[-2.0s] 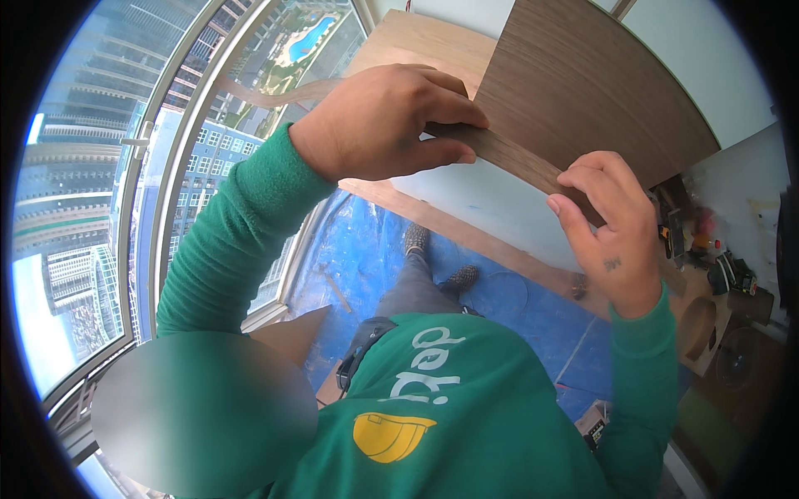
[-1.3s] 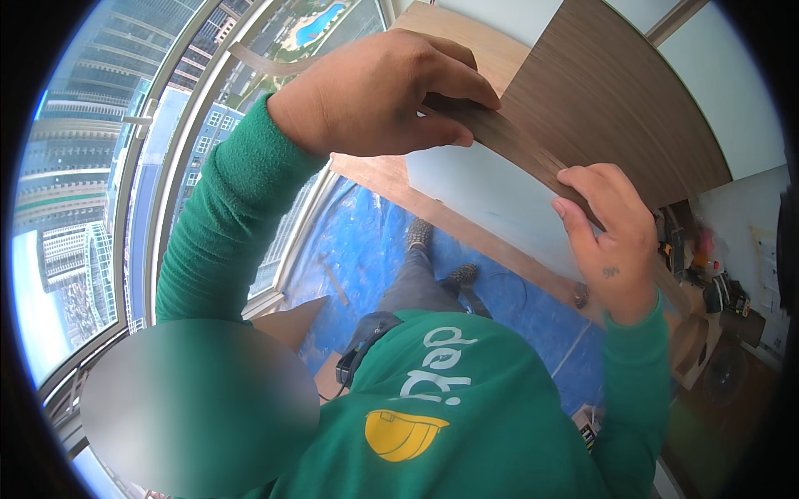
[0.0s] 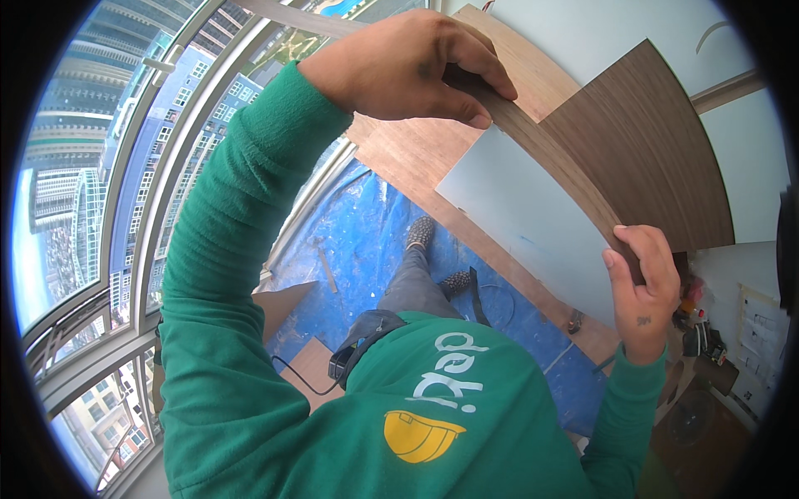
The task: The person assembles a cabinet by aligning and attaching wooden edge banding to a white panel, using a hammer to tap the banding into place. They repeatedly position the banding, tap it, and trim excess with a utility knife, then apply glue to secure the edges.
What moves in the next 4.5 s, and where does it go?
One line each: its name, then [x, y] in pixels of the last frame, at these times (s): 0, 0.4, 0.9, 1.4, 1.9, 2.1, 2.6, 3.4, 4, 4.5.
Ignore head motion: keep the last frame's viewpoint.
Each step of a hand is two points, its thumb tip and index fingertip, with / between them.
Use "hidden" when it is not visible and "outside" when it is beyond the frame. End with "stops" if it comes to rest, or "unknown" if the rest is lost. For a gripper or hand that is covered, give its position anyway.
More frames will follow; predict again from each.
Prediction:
white panel with wood-grain face: [531, 225] [530, 225] [527, 225] [491, 181] [506, 186] [505, 184] [558, 241] [536, 238] [538, 241] [525, 236]
wood-grain edge banding strip: [531, 137] [530, 138] [528, 139] [504, 102] [565, 100] [569, 95] [567, 113] [526, 136] [515, 144] [495, 135]
left hand: [485, 124]/[509, 95] [480, 125]/[505, 97] [480, 125]/[501, 101] [567, 254]/[602, 215] [587, 229]/[607, 196] [592, 224]/[608, 191] [553, 172]/[494, 117] [517, 127]/[521, 108] [540, 183]/[507, 117] [503, 154]/[505, 124]

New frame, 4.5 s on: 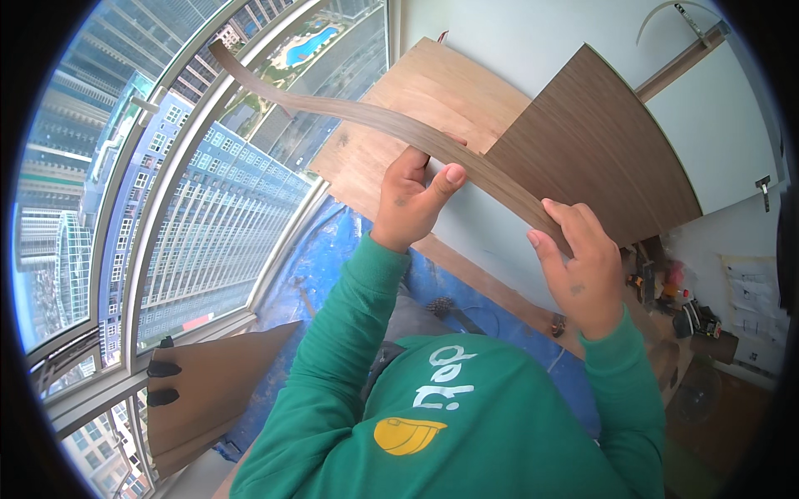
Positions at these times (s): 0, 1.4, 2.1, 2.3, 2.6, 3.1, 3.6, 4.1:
white panel with wood-grain face: [487, 237] [582, 296] [605, 317] [602, 316] [594, 311] [612, 312] stops
wood-grain edge banding strip: [449, 152] [582, 277] [591, 304] [588, 306] [575, 313] [603, 318] stops
claw hammer with teal handle: [605, 351] [605, 351] [609, 345] [604, 343] [612, 346] [667, 373] [644, 322] [661, 338]
left hand: [457, 167]/[458, 142] [454, 242]/[422, 192] [590, 307]/[593, 261] [579, 319]/[599, 273] [535, 297]/[598, 309] [539, 281]/[605, 301] [538, 285]/[599, 307] [536, 288]/[595, 311]
right hand: [534, 235]/[549, 202] [591, 342]/[618, 299] [594, 354]/[605, 357] [582, 354]/[589, 357] [600, 349]/[597, 351] [640, 394]/[621, 390] [622, 356]/[601, 373] [632, 366]/[608, 380]

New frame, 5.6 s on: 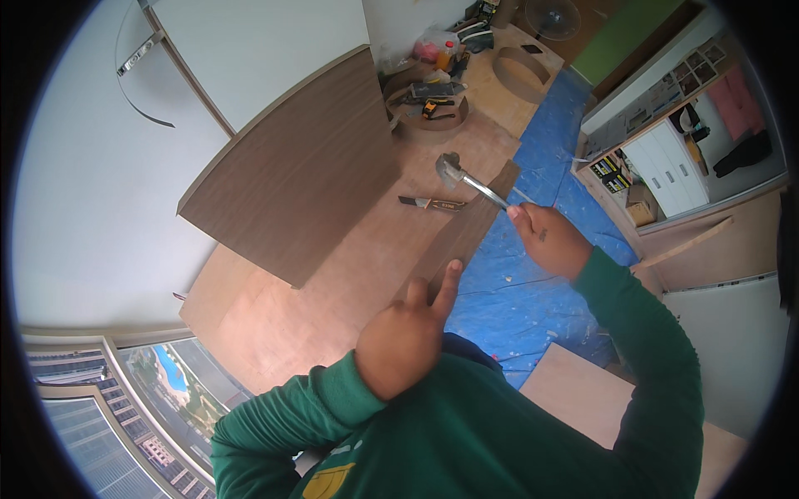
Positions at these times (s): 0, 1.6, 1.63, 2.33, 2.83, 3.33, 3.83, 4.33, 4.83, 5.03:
white panel with wood-grain face: [452, 243] [457, 248] [456, 248] [450, 240] [450, 239] [456, 236] [460, 235] [461, 242] [424, 283] [407, 299]
wood-grain edge banding strip: [466, 246] [474, 246] [473, 246] [469, 239] [468, 237] [469, 236] [469, 238] [469, 240] [443, 289] [444, 294]
claw hammer with teal handle: [481, 188] [512, 165] [511, 164] [555, 164] [552, 175] [561, 187] [563, 170] [531, 162] [502, 180] [467, 233]
left hand: [426, 324]/[452, 265] [431, 330]/[457, 271] [431, 330]/[458, 272] [427, 322]/[453, 263] [425, 321]/[452, 262] [423, 320]/[449, 261] [424, 318]/[450, 258] [427, 319]/[454, 258] [396, 373]/[427, 315] [405, 377]/[435, 317]
right hand: [511, 209]/[523, 233] [537, 182]/[544, 208] [533, 184]/[540, 210] [582, 193]/[578, 212] [577, 206]/[576, 225] [581, 219]/[576, 235] [582, 207]/[577, 224] [553, 194]/[557, 214] [521, 205]/[535, 215] [496, 268]/[514, 271]

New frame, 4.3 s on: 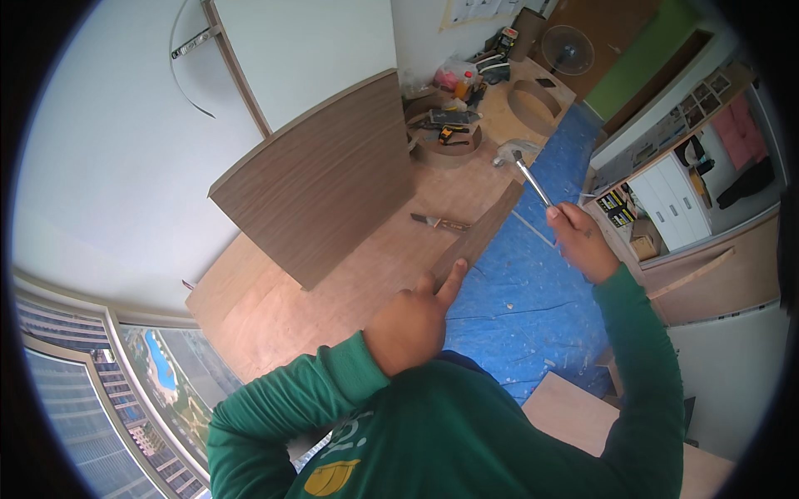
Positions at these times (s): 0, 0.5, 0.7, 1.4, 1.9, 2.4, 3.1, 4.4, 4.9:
white panel with wood-grain face: [467, 247] [431, 281] [415, 295] [409, 290] [409, 288] [405, 288] [409, 289] [425, 288] [427, 288]
wood-grain edge banding strip: [474, 246] [448, 287] [449, 292] [443, 289] [443, 287] [441, 285] [440, 291] [439, 291] [414, 308]
claw hammer with teal handle: [533, 182] [507, 199] [473, 242] [523, 184] [510, 190] [493, 215] [523, 181] [512, 217] [505, 208]
left hand: [432, 316]/[460, 261] [398, 365]/[432, 310] [406, 370]/[439, 312] [401, 368]/[433, 307] [402, 368]/[434, 308] [401, 364]/[434, 309] [402, 363]/[434, 316] [397, 364]/[431, 308] [378, 370]/[394, 313]
right hand: [552, 211]/[555, 230] [523, 221]/[535, 232] [497, 275]/[513, 279] [534, 207]/[545, 217] [522, 215]/[536, 225] [506, 243]/[522, 254] [531, 204]/[544, 218] [490, 242]/[495, 252] [509, 239]/[509, 254]

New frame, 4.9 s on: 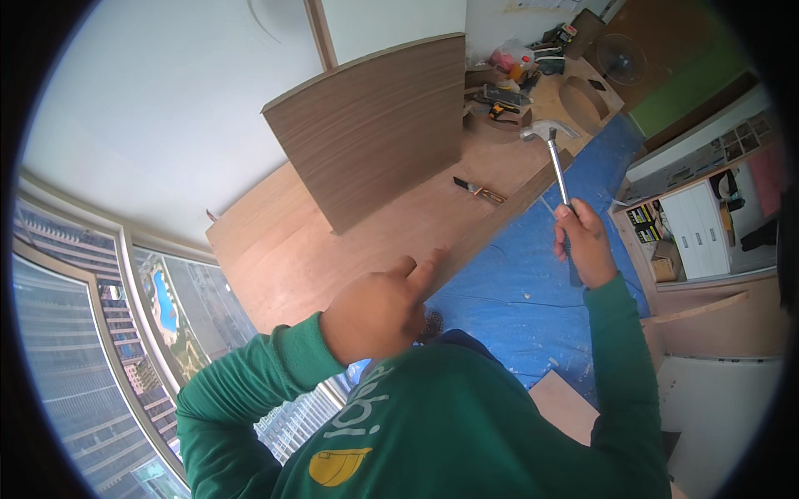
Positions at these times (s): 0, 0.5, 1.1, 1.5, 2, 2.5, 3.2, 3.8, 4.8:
white panel with wood-grain face: [481, 231] [435, 290] [426, 281] [448, 261] [449, 255] [429, 258] [448, 232] [528, 218] [583, 209]
wood-grain edge banding strip: [464, 249] [384, 311] [366, 318] [361, 285] [353, 271] [332, 269] [349, 215] [483, 127] [516, 168]
claw hammer with teal handle: [559, 175] [549, 170] [549, 162] [551, 152] [562, 159] [552, 153] [594, 231] [449, 277] [605, 232]
left hand: [413, 311]/[443, 250] [353, 359]/[341, 334] [388, 326]/[359, 287] [388, 301]/[370, 268] [389, 283]/[373, 258] [377, 279]/[362, 254] [399, 240]/[385, 227] [514, 186]/[476, 175] [580, 206]/[545, 179]
right hand: [560, 204]/[556, 220] [558, 190]/[551, 207] [561, 187]/[560, 205] [560, 172]/[558, 192] [569, 179]/[567, 199] [560, 174]/[558, 193] [565, 214]/[553, 223] [433, 270]/[425, 267] [598, 252]/[589, 248]

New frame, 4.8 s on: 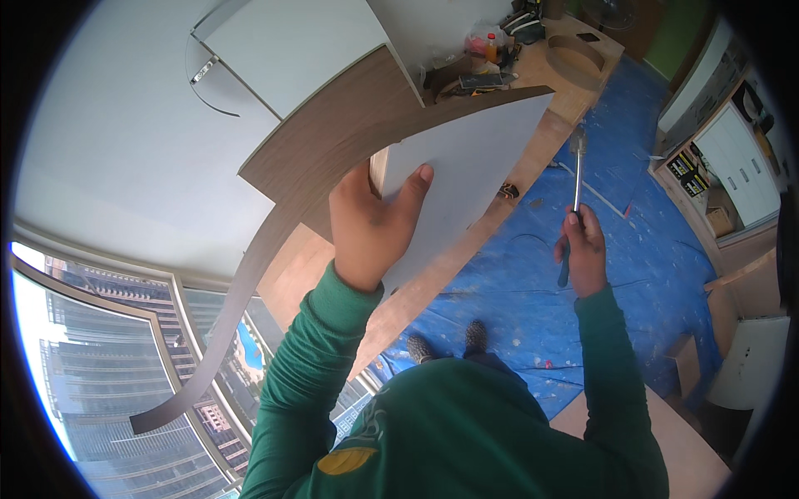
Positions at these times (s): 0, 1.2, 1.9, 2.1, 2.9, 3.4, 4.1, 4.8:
white panel with wood-grain face: [456, 168] [467, 184] [454, 188] [425, 183] [413, 174] [417, 170] stops
wood-grain edge banding strip: [337, 162] [331, 133] [279, 135] [217, 158] [207, 158] [201, 158] [173, 191] [167, 164]
claw hammer with teal handle: [578, 187] [528, 109] [573, 113] [605, 94] [556, 93] [552, 92] [546, 80] [527, 40]
left hand: [433, 166]/[399, 155] [449, 157]/[427, 140] [446, 141]/[418, 120] [414, 121]/[405, 100] [404, 114]/[397, 100] [409, 108]/[401, 91] [419, 105]/[411, 85] [418, 100]/[405, 92]
right hand: [572, 212]/[565, 212] [537, 132]/[553, 158] [563, 103]/[554, 121] [607, 96]/[592, 96] [562, 103]/[555, 98] [565, 101]/[555, 92] [542, 67]/[537, 83] [513, 35]/[512, 55]

